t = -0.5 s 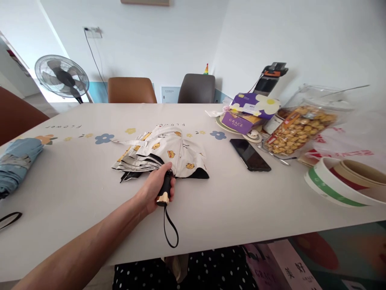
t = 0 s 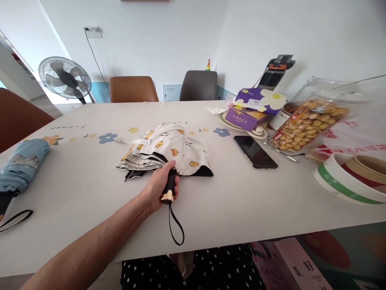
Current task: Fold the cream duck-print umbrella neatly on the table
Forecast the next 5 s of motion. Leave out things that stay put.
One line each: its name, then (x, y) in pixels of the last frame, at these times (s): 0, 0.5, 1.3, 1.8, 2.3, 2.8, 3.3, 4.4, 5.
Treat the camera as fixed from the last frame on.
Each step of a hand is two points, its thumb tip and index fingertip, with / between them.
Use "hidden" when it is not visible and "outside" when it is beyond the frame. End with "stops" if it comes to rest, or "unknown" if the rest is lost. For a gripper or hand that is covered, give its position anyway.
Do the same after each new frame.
cream duck-print umbrella: (171, 155) (167, 154) (163, 161) (164, 160) (164, 154) (165, 152) (165, 152) (174, 143) (175, 153)
left hand: (175, 163)/(175, 177) (173, 162)/(177, 178) (167, 158)/(178, 172) (174, 163)/(177, 172) (173, 162)/(175, 171) (171, 160)/(174, 170) (171, 160)/(175, 170) (173, 156)/(186, 174) (172, 161)/(180, 174)

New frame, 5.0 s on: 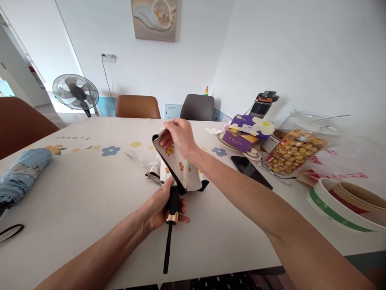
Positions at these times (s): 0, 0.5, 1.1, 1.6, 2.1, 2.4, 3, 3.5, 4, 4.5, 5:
cream duck-print umbrella: (178, 171) (174, 168) (171, 167) (172, 166) (177, 165) (177, 165) (180, 168) (187, 174) (187, 173) (187, 175) (183, 172)
left hand: (174, 178)/(181, 191) (171, 177)/(178, 186) (172, 180)/(177, 185) (173, 178)/(178, 188) (183, 178)/(182, 193) (180, 180)/(180, 190) (184, 184)/(183, 195) (188, 187)/(188, 200) (190, 190)/(190, 201) (189, 190)/(190, 201) (185, 184)/(186, 196)
right hand: (164, 125)/(167, 130) (152, 125)/(159, 133) (186, 192)/(185, 186) (181, 179)/(178, 183) (191, 188)/(182, 185) (191, 184)/(185, 179) (179, 132)/(181, 137) (174, 139)/(183, 144) (169, 136)/(173, 138) (171, 144)/(177, 142) (169, 135)/(172, 137)

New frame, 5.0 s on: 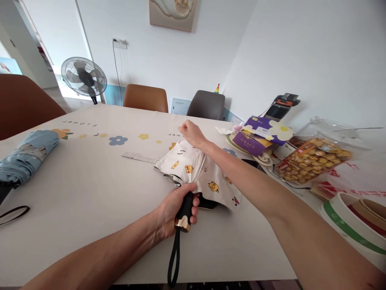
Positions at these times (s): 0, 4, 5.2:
cream duck-print umbrella: (193, 170) (190, 162) (197, 168)
left hand: (197, 184)/(197, 196) (182, 171)/(190, 176) (194, 184)/(195, 198)
right hand: (181, 130)/(183, 132) (139, 189)/(129, 188) (203, 197)/(200, 184)

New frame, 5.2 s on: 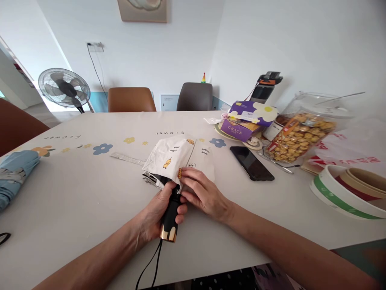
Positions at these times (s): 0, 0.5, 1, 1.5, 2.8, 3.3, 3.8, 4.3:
cream duck-print umbrella: (177, 165) (177, 164) (182, 166) (186, 170) (185, 173) (187, 174) (194, 176) (180, 159)
left hand: (177, 181)/(179, 195) (187, 186)/(181, 193) (192, 194)/(183, 205) (193, 197)/(185, 207) (192, 193)/(183, 208) (195, 204)/(187, 205) (193, 194)/(188, 207) (170, 173)/(168, 197)
right hand: (185, 193)/(178, 181) (192, 195)/(180, 184) (222, 152)/(217, 139) (197, 140)/(193, 137) (184, 125)/(182, 118) (177, 125)/(174, 122) (185, 116)/(184, 119) (210, 125)/(197, 136)

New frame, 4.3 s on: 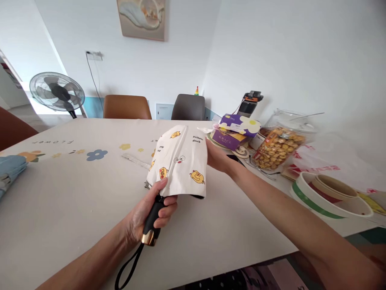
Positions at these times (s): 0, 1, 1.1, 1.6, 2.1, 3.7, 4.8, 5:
cream duck-print umbrella: (176, 165) (177, 165) (178, 166) (183, 165) (178, 172) (155, 159) (175, 161) (170, 155)
left hand: (166, 178)/(165, 202) (167, 176)/(176, 185) (168, 176)/(178, 185) (171, 180)/(173, 191) (171, 181)/(171, 190) (162, 172)/(168, 177) (162, 173)/(171, 176) (154, 169)/(156, 170)
right hand: (203, 135)/(191, 144) (208, 146)/(204, 147) (209, 144)/(206, 146) (206, 137)/(199, 139) (211, 159)/(212, 162) (163, 183)/(155, 192) (185, 188)/(193, 198) (177, 182)/(185, 191)

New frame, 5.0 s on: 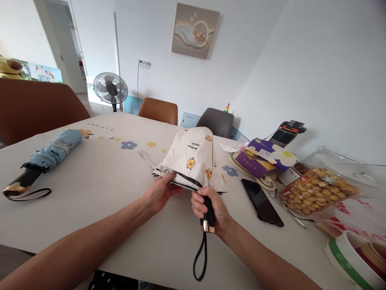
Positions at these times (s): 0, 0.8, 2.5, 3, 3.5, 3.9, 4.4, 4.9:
left hand: (176, 171)/(177, 173) (167, 161)/(164, 160) unknown
right hand: (196, 190)/(202, 201) (187, 186)/(190, 196) (187, 184)/(192, 193) (185, 185)/(176, 189) (191, 178)/(191, 183) (187, 181)/(188, 189) (188, 178)/(189, 185) (189, 176)/(186, 185)

